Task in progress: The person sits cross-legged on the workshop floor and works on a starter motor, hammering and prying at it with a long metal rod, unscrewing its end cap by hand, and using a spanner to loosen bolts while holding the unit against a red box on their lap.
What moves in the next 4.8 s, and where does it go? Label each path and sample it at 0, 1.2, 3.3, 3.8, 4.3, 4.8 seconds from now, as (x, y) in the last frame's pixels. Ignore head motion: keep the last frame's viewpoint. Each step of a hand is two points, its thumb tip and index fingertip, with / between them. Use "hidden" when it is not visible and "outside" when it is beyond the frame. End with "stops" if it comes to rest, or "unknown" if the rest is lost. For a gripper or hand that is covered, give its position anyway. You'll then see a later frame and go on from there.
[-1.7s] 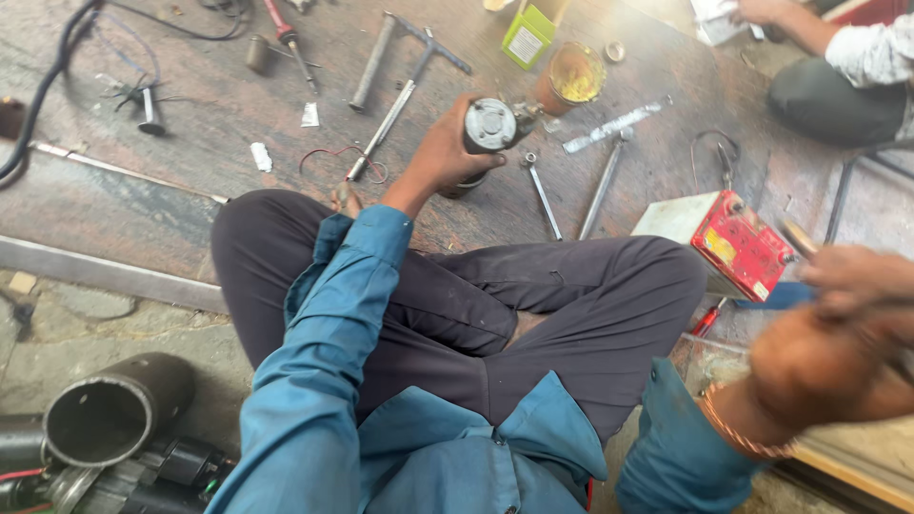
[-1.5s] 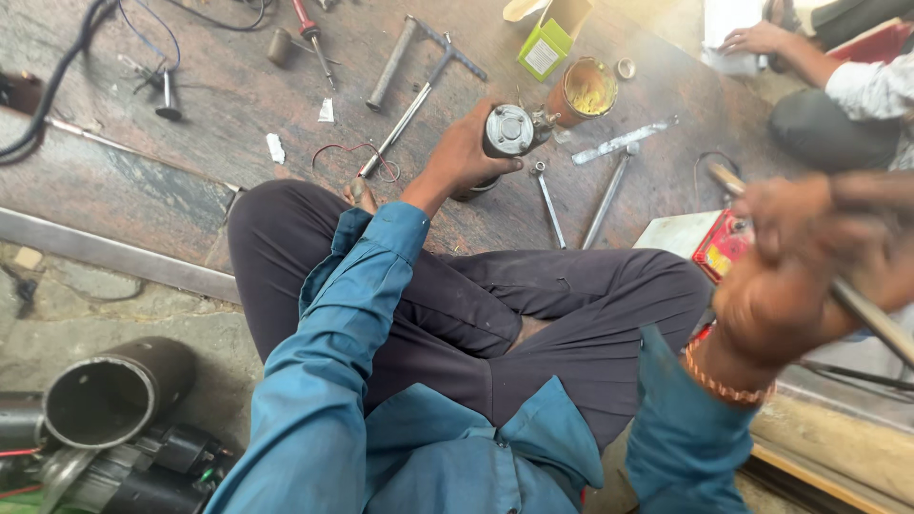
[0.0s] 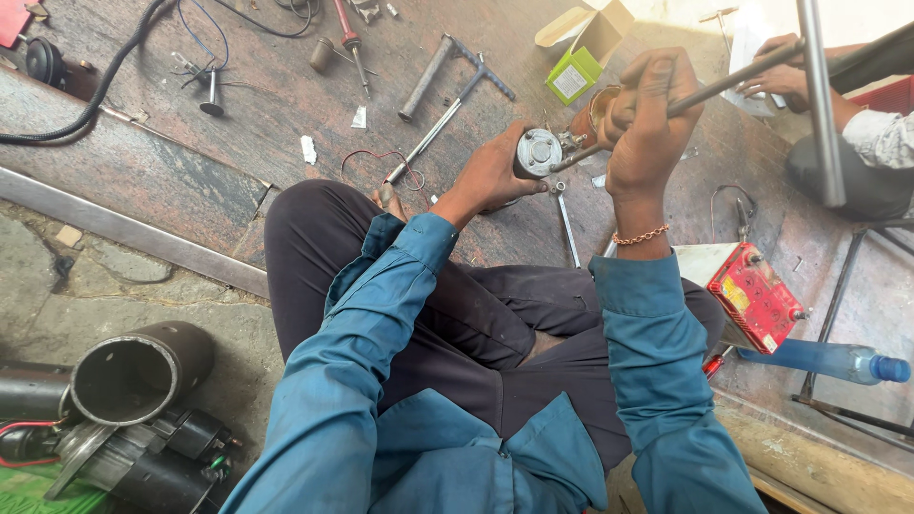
long T-handle socket wrench: (688, 100) (700, 110) hidden (660, 104) (685, 112) (698, 100)
left hand: (543, 191)/(534, 129) (558, 176)/(562, 156) (550, 184)/(559, 133) stops
right hand: (667, 59)/(633, 82) (796, 125)/(832, 83) unknown

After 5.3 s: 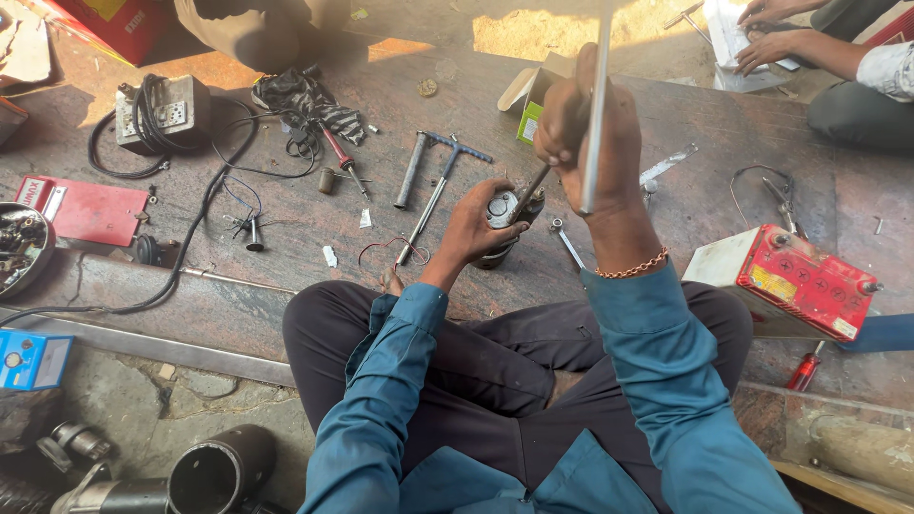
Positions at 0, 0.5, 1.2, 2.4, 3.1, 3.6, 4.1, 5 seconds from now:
long T-handle socket wrench: (560, 153) (565, 159) (550, 152) (542, 149) (545, 167) (556, 169) (542, 163) (541, 144)
left hand: (526, 229)/(510, 187) (526, 229)/(509, 187) (527, 229)/(511, 186) (530, 236)/(492, 165) (531, 234)/(496, 172) (530, 233)/(497, 172) (531, 233)/(499, 174) (527, 215)/(524, 199)
right hand: (598, 62)/(568, 121) (610, 84)/(562, 134) (540, 130)/(576, 89) (601, 96)/(562, 161) (581, 131)/(605, 62) (568, 133)/(642, 125) (588, 78)/(543, 122) (583, 173)/(551, 177)

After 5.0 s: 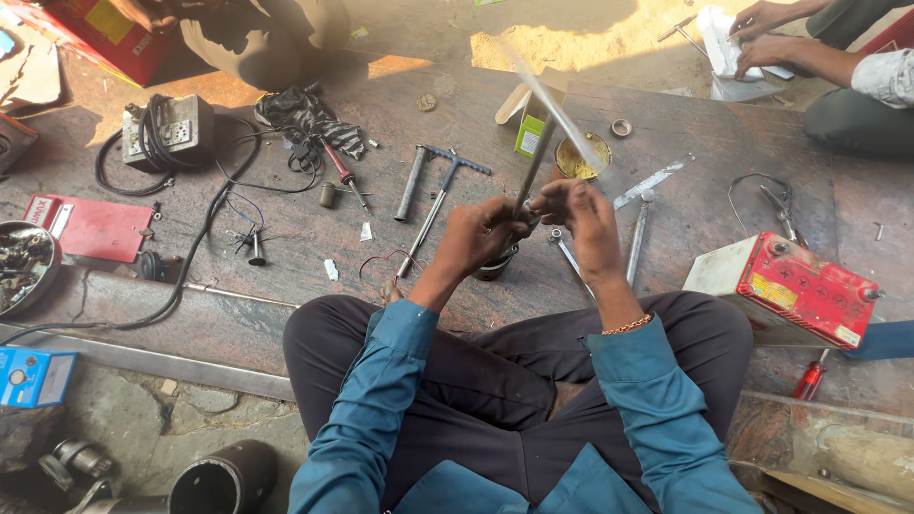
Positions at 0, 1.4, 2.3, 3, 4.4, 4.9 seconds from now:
long T-handle socket wrench: (537, 157) (541, 157) (534, 166) (636, 281) (590, 284) (584, 276)
left hand: (524, 227)/(522, 211) (519, 238)/(518, 208) (507, 252)/(502, 204) (508, 242)/(504, 228) (515, 225)/(513, 214) (521, 214)/(519, 204)
right hand: (578, 185)/(547, 189) (514, 210)/(513, 194) (508, 209)/(503, 195) (596, 240)/(589, 235) (563, 253)/(556, 259) (562, 252)/(556, 261)

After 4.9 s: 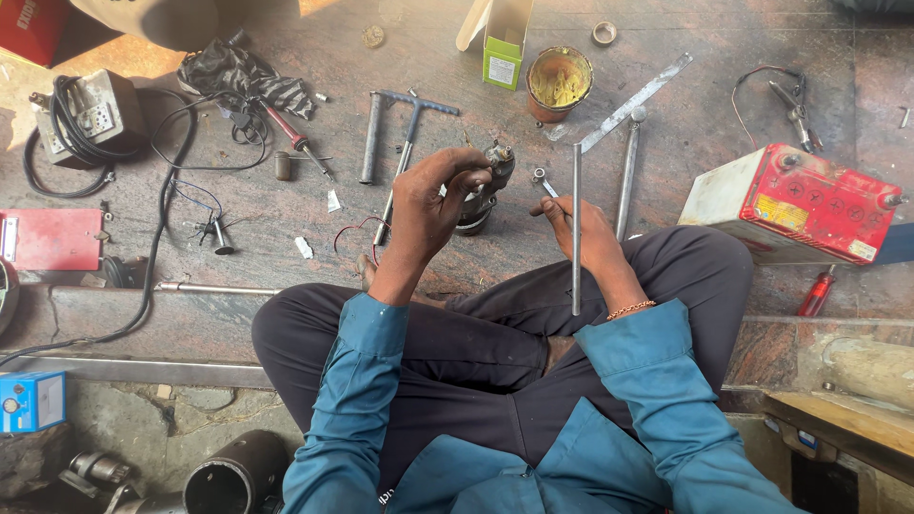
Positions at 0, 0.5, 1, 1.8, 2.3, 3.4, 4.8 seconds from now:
left hand: (484, 173)/(481, 162) (483, 174)/(480, 161) (486, 177)/(481, 164) (471, 179)/(475, 162) (471, 178)/(474, 164) (479, 209)/(493, 155) (472, 203)/(502, 153)

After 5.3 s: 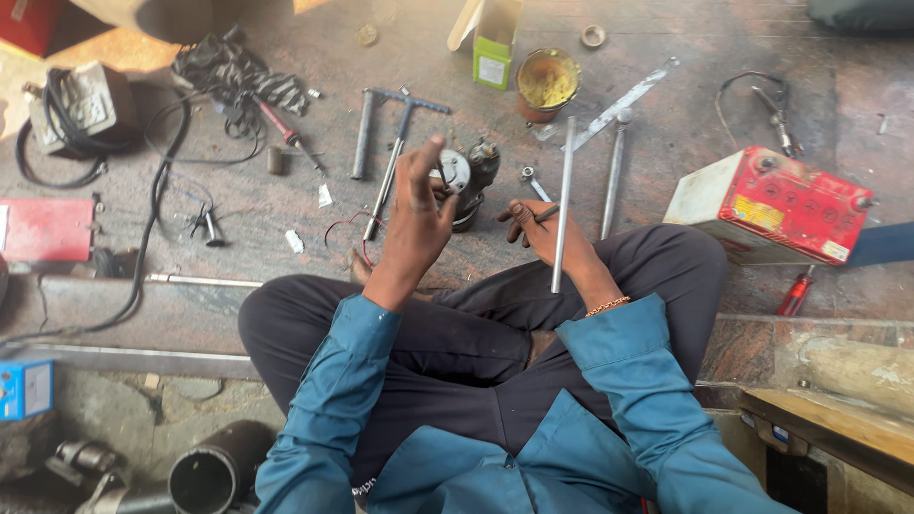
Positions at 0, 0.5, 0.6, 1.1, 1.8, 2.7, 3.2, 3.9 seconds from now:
long T-handle socket wrench: (546, 214) (548, 263) (547, 262) (553, 263) (560, 264) (622, 154) (617, 97) (442, 84)
long thin through bolt: (441, 173) (456, 207) (436, 191) (452, 199) (553, 242) (547, 173) stops
left hand: (452, 198)/(435, 138) (467, 220)/(393, 151) (470, 221)/(398, 155) (474, 220)/(426, 170) (493, 222)/(504, 239) (532, 234)/(524, 227) (421, 176)/(416, 153) (433, 167)/(444, 139)
right hand: (509, 204)/(500, 218) (478, 237)/(489, 218) (479, 234)/(492, 218) (484, 234)/(499, 222) (501, 239)/(511, 226) (589, 176)/(587, 177) (607, 112)/(602, 95) (455, 43)/(453, 33)

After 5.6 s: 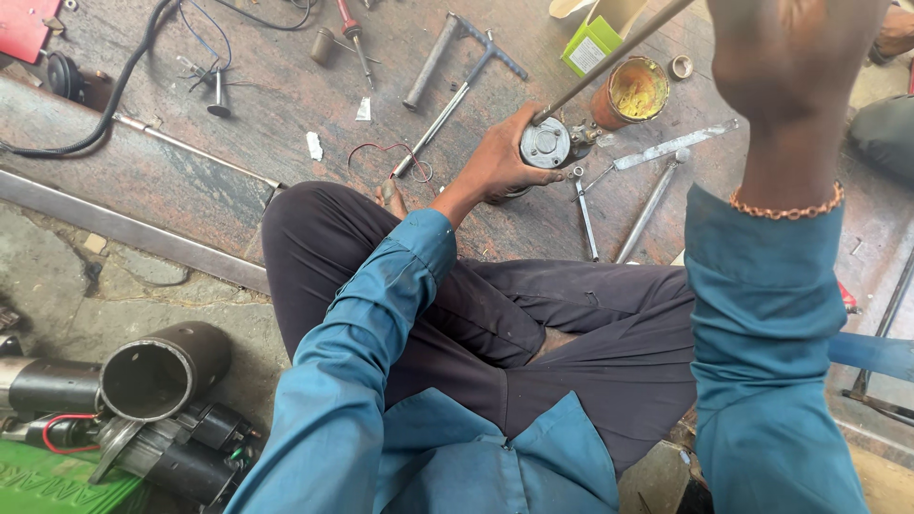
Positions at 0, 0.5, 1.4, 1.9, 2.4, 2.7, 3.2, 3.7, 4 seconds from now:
long T-handle socket wrench: hidden hidden (657, 51) (640, 57) (632, 43) (630, 53) (629, 67) (635, 54) (627, 76)

